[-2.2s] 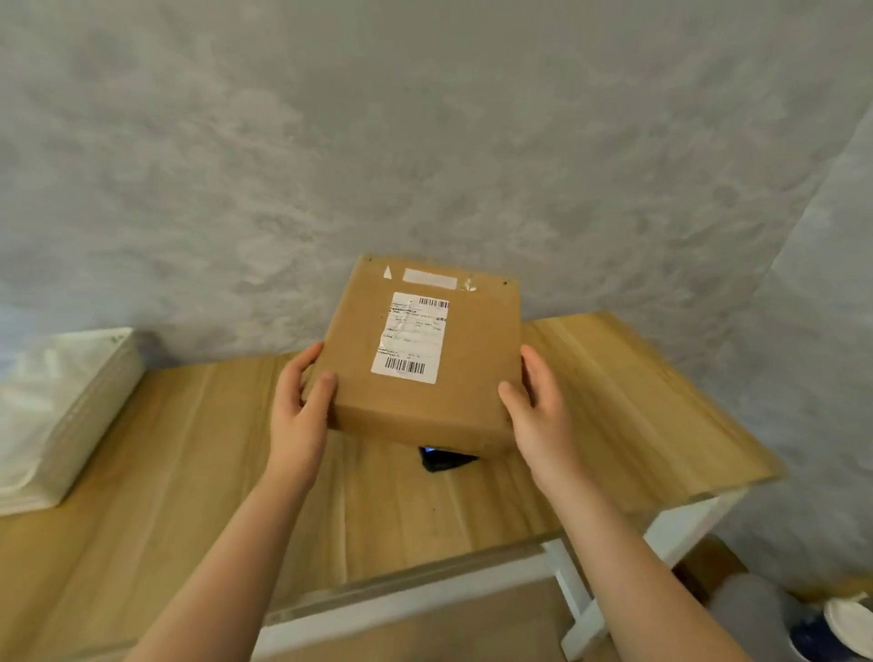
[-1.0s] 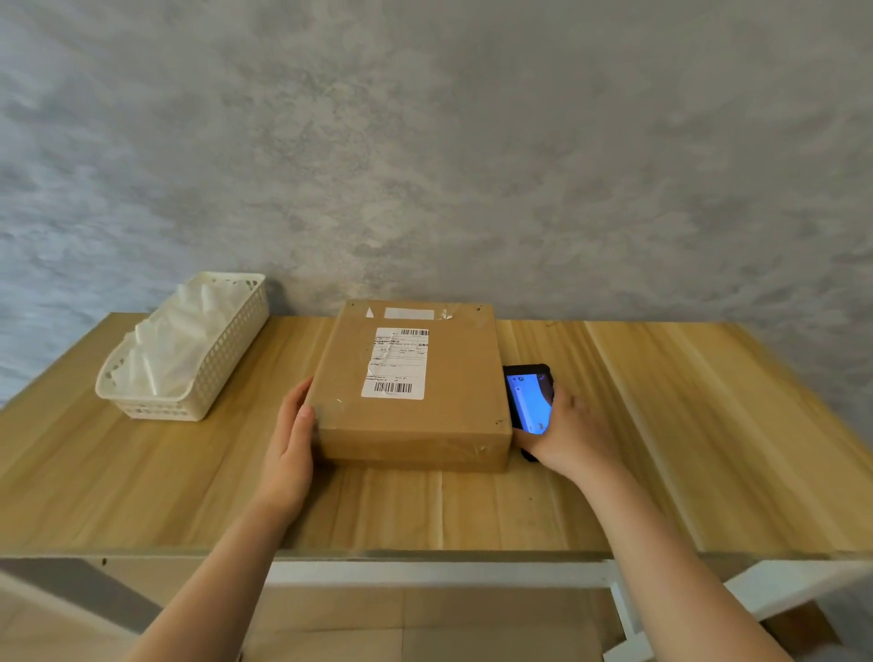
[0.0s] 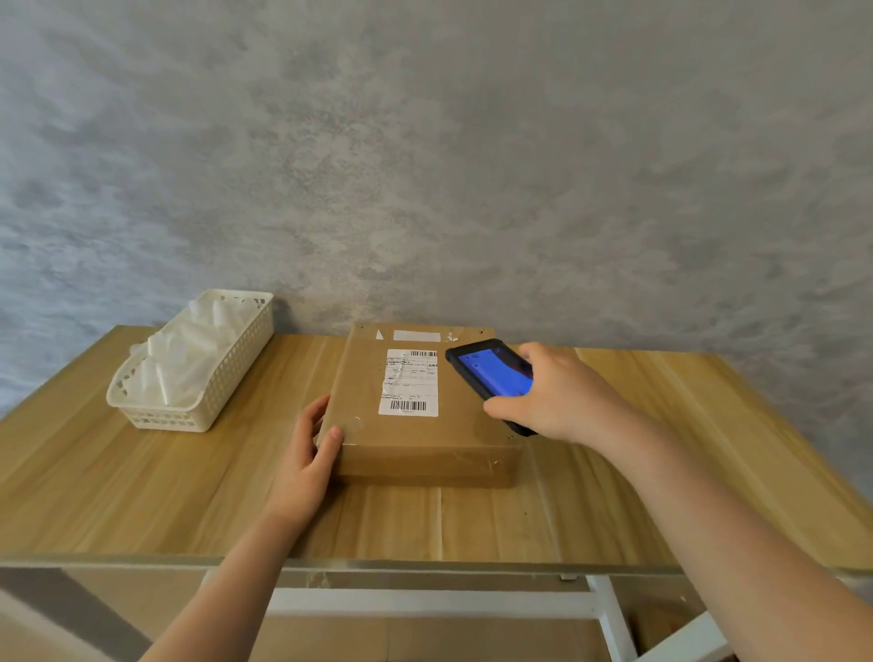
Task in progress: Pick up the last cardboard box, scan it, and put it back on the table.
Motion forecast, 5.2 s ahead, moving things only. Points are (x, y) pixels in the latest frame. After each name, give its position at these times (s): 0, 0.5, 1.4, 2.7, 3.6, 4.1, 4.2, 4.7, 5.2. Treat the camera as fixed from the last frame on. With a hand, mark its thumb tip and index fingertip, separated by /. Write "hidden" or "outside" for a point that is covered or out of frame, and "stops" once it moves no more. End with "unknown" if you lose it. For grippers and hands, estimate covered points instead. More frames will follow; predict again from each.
black handheld scanner: (499, 381) (470, 375) (477, 381) (486, 384) (446, 334) (436, 340) (440, 340) (444, 338) (445, 331)
right hand: (487, 407)/(514, 377) (459, 388)/(489, 371) (466, 393)/(494, 383) (473, 391)/(496, 378) (455, 357)/(487, 361) (452, 362)/(486, 366) (453, 360)/(489, 365) (460, 356)/(495, 366) (463, 351)/(501, 358)

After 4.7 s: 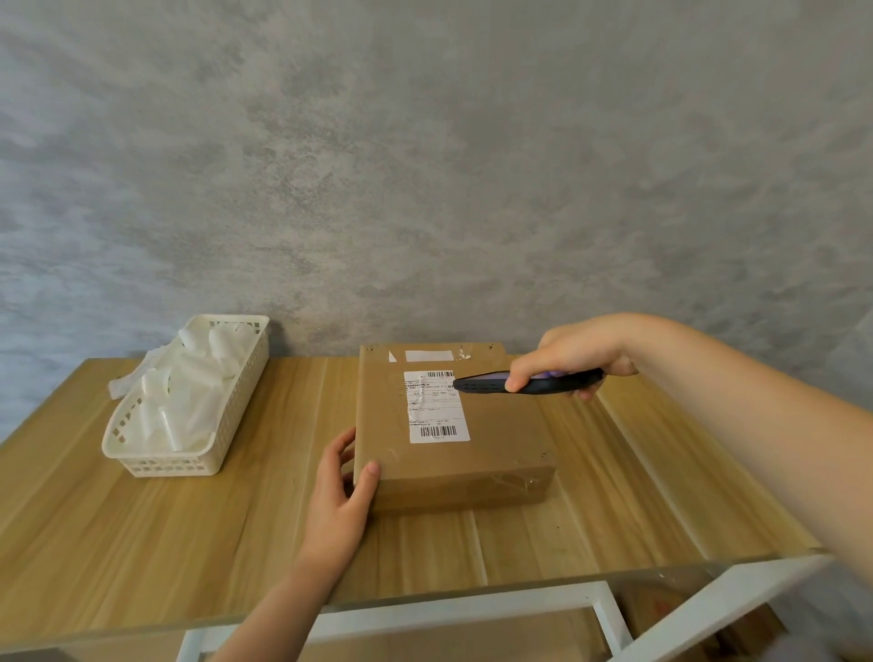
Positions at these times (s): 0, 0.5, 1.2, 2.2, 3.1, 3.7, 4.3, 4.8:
black handheld scanner: (527, 382) (532, 377) (534, 373) (499, 343) (563, 339) (567, 346) (553, 341) (564, 360)
right hand: (503, 384)/(535, 391) (507, 379)/(543, 383) (511, 374)/(547, 379) (471, 341)/(502, 353) (533, 337)/(562, 355) (543, 340)/(574, 360) (527, 335)/(559, 354) (550, 355)/(560, 375)

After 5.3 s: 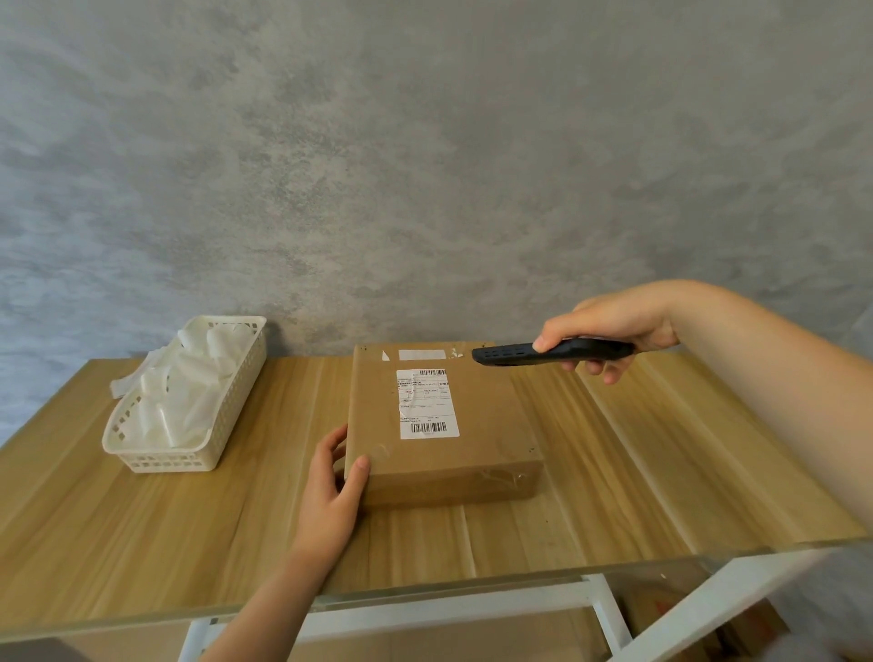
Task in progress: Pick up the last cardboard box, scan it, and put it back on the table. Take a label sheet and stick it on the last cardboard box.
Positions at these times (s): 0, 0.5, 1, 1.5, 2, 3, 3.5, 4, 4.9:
black handheld scanner: (552, 352) (588, 439) (588, 444) (596, 448) stops
white label sticker: hidden hidden hidden hidden (139, 365) (108, 313) (318, 358) (416, 406) (424, 403)
left hand: (365, 456)/(354, 426) (367, 456)/(353, 423) (346, 453)/(340, 424) (207, 415)/(216, 391) (117, 388)/(123, 371) (84, 325)/(97, 319) (303, 391)/(321, 369) (364, 390)/(375, 396) (379, 389)/(384, 403)
right hand: (534, 346)/(554, 365) (568, 462)/(611, 441) (572, 444)/(614, 432) (355, 368)/(356, 353) (177, 406)/(181, 384) (226, 372)/(215, 362) (332, 369)/(329, 354) (432, 401)/(423, 384) (435, 397)/(431, 383)

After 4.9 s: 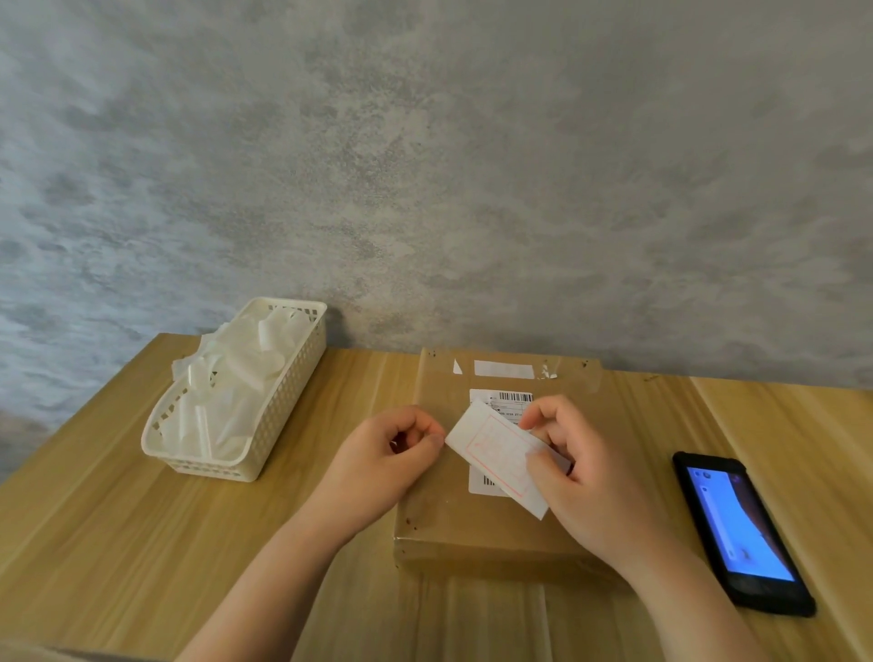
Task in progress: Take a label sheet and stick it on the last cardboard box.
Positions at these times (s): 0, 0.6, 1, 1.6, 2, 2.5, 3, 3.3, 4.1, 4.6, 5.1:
white label sticker: (506, 457) (504, 457) (500, 428) (445, 468) (508, 396) (494, 395) (511, 395) (534, 395) (604, 477) (601, 500) (600, 501)
translucent label backing paper: hidden hidden hidden (432, 471) (313, 396) (218, 378) (226, 377) (226, 377) hidden hidden hidden
left hand: (446, 429)/(451, 446) (442, 430)/(447, 448) (450, 429)/(457, 440) (436, 435)/(443, 438) (271, 394)/(276, 408) (206, 371)/(204, 379) (229, 354)/(222, 348) (444, 411)/(454, 412) (575, 453)/(573, 475) (578, 463)/(569, 468) (576, 470)/(566, 449)
right hand: (521, 449)/(518, 433) (521, 447)/(516, 434) (511, 435)/(508, 426) (454, 427)/(435, 434) (553, 380)/(532, 391) (528, 382)/(508, 393) (545, 382)/(525, 389) (560, 393)/(557, 395) (646, 475)/(660, 506) (639, 500)/(670, 534) (630, 501)/(661, 521)

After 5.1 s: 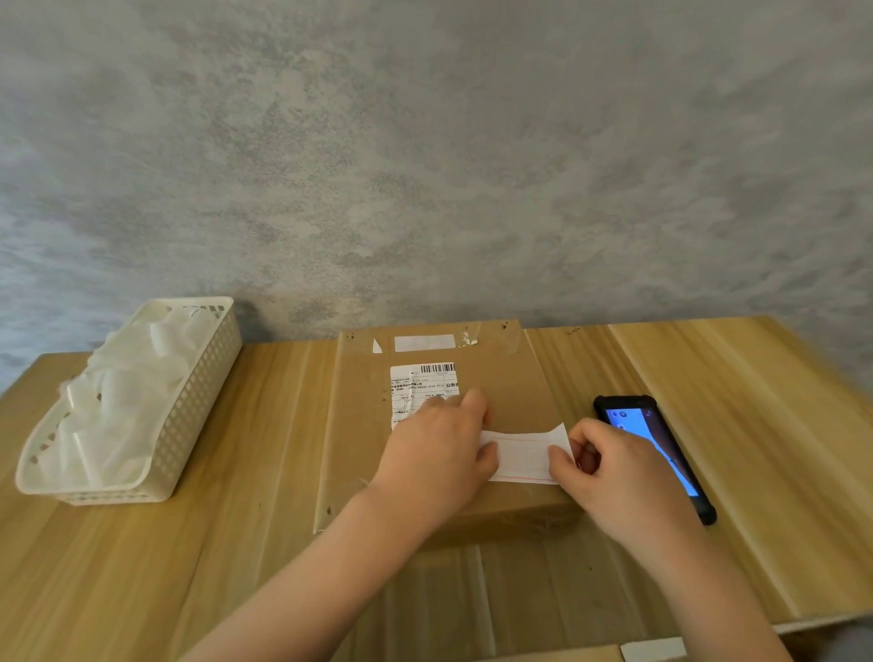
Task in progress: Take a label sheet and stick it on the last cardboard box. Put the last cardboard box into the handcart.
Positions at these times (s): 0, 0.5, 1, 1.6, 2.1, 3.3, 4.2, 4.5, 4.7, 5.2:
cardboard box with shipping label: (447, 429) (447, 429) (446, 428) (439, 424) (111, 431) outside outside outside outside outside
white label sticker: (525, 456) (521, 461) (521, 456) (516, 453) (166, 495) outside outside outside outside outside
left hand: (494, 430)/(485, 412) (466, 458)/(470, 443) (331, 420)/(317, 387) (331, 443)/(335, 420) outside outside outside outside outside outside
right hand: (549, 451)/(576, 465) (570, 468)/(548, 437) (577, 442)/(556, 433) (548, 447)/(518, 444) (220, 467)/(183, 449) outside outside outside outside outside

